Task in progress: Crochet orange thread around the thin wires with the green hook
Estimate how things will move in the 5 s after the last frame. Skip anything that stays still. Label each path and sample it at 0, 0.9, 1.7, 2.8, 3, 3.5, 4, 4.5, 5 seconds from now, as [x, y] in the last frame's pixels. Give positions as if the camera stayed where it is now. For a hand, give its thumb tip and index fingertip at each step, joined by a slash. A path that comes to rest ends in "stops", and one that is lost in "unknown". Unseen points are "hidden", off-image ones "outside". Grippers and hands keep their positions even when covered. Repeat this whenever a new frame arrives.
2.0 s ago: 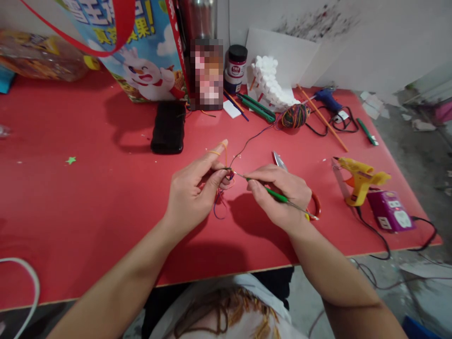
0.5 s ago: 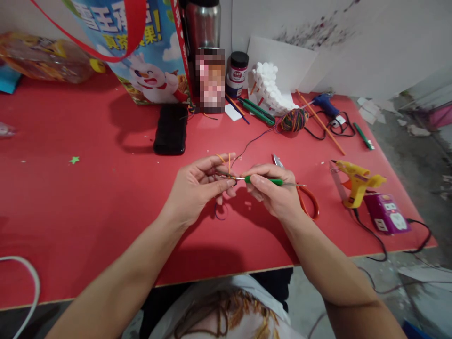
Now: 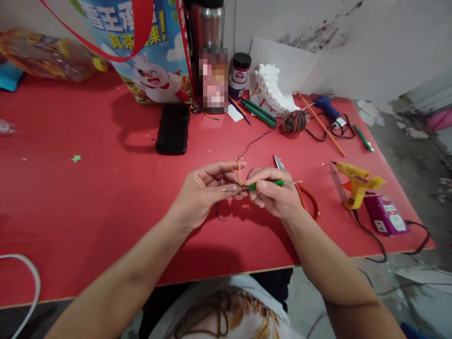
green crochet hook: [266, 186] [271, 194] [266, 197] [263, 194] [263, 196] [270, 190] [265, 190] stops
thin wires with crocheted orange thread: [239, 188] [240, 201] [239, 201] [240, 199] [239, 201] [240, 195] [235, 183] [237, 186] [238, 185]
left hand: [244, 188]/[244, 165] [241, 200]/[244, 187] [236, 207]/[245, 192] [240, 205]/[246, 192] [241, 202]/[248, 198] [243, 196]/[248, 178] [241, 180]/[239, 167] [243, 189]/[238, 169] [245, 186]/[238, 159]
right hand: [258, 185]/[249, 183] [250, 202]/[241, 201] [247, 205]/[247, 200] [246, 202]/[246, 198] [247, 206]/[246, 201] [252, 196]/[253, 188] [247, 189]/[238, 182] [244, 189]/[238, 183] [249, 190]/[245, 184]

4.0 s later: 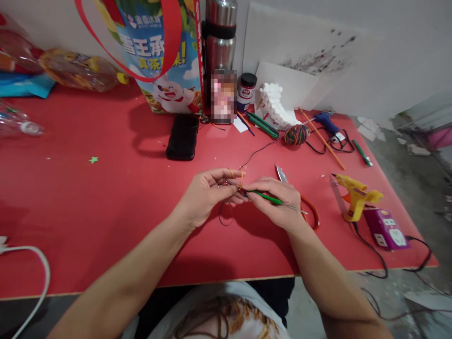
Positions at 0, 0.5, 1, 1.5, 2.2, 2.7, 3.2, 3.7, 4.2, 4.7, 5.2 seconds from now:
green crochet hook: [267, 197] [264, 197] [267, 195] [270, 192] [257, 204] [266, 202] [276, 204] [286, 202] [290, 205] [290, 207] [285, 199]
thin wires with crocheted orange thread: [239, 189] [241, 192] [243, 191] [244, 186] [242, 183] [236, 182] [235, 182] [235, 188] [236, 193] [236, 206] [243, 203]
left hand: [245, 187]/[243, 175] [247, 194]/[242, 177] [249, 192]/[243, 167] [244, 184]/[238, 162] [245, 183]/[234, 157] [238, 180]/[232, 154] [238, 182]/[232, 155] [238, 189]/[239, 165] [240, 193]/[243, 170] [242, 209]/[252, 190] [247, 202]/[252, 185]
right hand: [250, 195]/[242, 189] [248, 195]/[242, 189] [253, 196]/[249, 191] [257, 190]/[255, 183] [245, 197]/[243, 184] [250, 197]/[248, 185] [256, 197]/[253, 187] [263, 198]/[257, 192] [265, 201]/[257, 196] [268, 211]/[261, 210] [269, 206]/[262, 198]

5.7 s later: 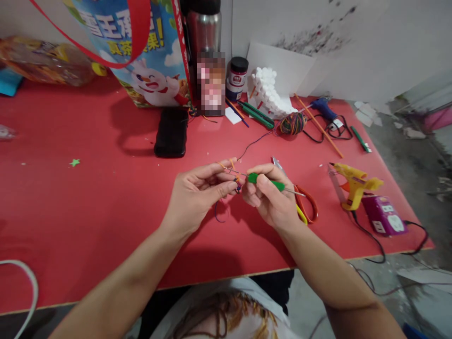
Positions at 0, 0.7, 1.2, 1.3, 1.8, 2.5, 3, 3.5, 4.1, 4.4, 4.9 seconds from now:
green crochet hook: [266, 183] [261, 181] [259, 180] [258, 182] [258, 184] [261, 183] [260, 179] [250, 166] stops
thin wires with crocheted orange thread: [238, 185] [236, 187] [239, 188] [238, 187] [239, 187] [241, 189] [241, 187] [234, 178] stops
left hand: [239, 184]/[233, 160] [241, 188]/[236, 167] [241, 191]/[238, 173] [242, 190]/[239, 172] [240, 191]/[238, 173] [243, 190]/[240, 174] [243, 187]/[238, 184] [233, 174]/[228, 170] [230, 173]/[225, 171] [235, 175]/[229, 173] [234, 175]/[227, 172]
right hand: [259, 177]/[252, 173] [253, 177]/[248, 178] [251, 176]/[245, 174] [249, 179]/[243, 175] [241, 189]/[241, 179] [246, 189]/[242, 180] [245, 188]/[240, 175] [240, 183]/[243, 182] [240, 178]/[242, 176] [238, 182]/[241, 183] [241, 180]/[239, 182]

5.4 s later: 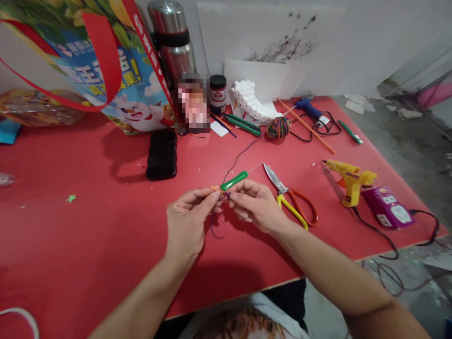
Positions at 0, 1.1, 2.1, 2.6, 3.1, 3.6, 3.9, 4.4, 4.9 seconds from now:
green crochet hook: [234, 181] [236, 181] [237, 180] [239, 180] [241, 181] [240, 180] [242, 181] [243, 184] [243, 186]
left hand: [221, 192]/[215, 189] [221, 193]/[215, 189] [226, 194]/[220, 189] [221, 194]/[216, 189] [226, 199]/[225, 193] [224, 196]/[221, 191] [226, 197]/[223, 191] [224, 196]/[220, 190] [221, 197]/[216, 192]

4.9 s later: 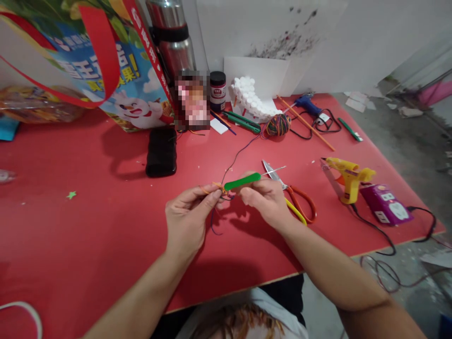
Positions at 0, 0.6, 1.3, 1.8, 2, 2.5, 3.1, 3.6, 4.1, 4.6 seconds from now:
green crochet hook: [242, 182] [247, 193] [248, 189] [246, 192] [245, 192] [246, 193] [262, 194] [249, 212] [242, 205] [248, 204]
left hand: [220, 193]/[215, 188] [231, 200]/[223, 184] [227, 195]/[220, 176] [226, 195]/[223, 177] [225, 191]/[221, 176] [219, 189]/[210, 170] [225, 192]/[219, 172] [220, 189]/[207, 168] [222, 193]/[210, 169] [222, 193]/[219, 172]
right hand: [238, 190]/[235, 196] [235, 194]/[232, 190] [241, 186]/[235, 182] [236, 192]/[232, 184] [237, 192]/[232, 185] [239, 190]/[232, 186] [253, 189]/[245, 192] [238, 206]/[222, 199] [231, 200]/[219, 191] [233, 197]/[222, 195]

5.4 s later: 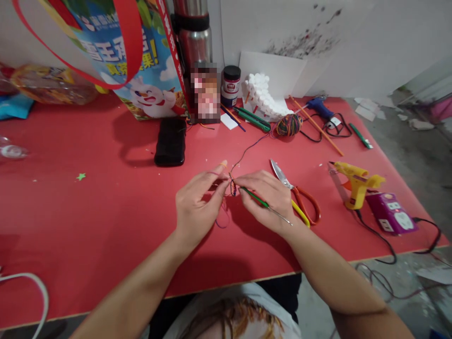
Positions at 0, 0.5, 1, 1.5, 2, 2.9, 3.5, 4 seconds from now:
green crochet hook: [257, 199] [254, 201] [250, 204] [255, 198] [261, 194] [262, 190] [261, 188] [258, 186]
left hand: [229, 184]/[232, 172] [238, 188]/[217, 159] [234, 187]/[215, 159] [234, 183]/[211, 147] [227, 183]/[217, 150] [229, 187]/[223, 153] [232, 186]/[226, 157] [232, 185]/[221, 154]
right hand: [243, 192]/[232, 186] [240, 193]/[231, 187] [238, 193]/[228, 185] [241, 191]/[234, 181] [246, 187]/[237, 184] [246, 190]/[239, 184] [248, 187]/[241, 180] [246, 184]/[240, 179]

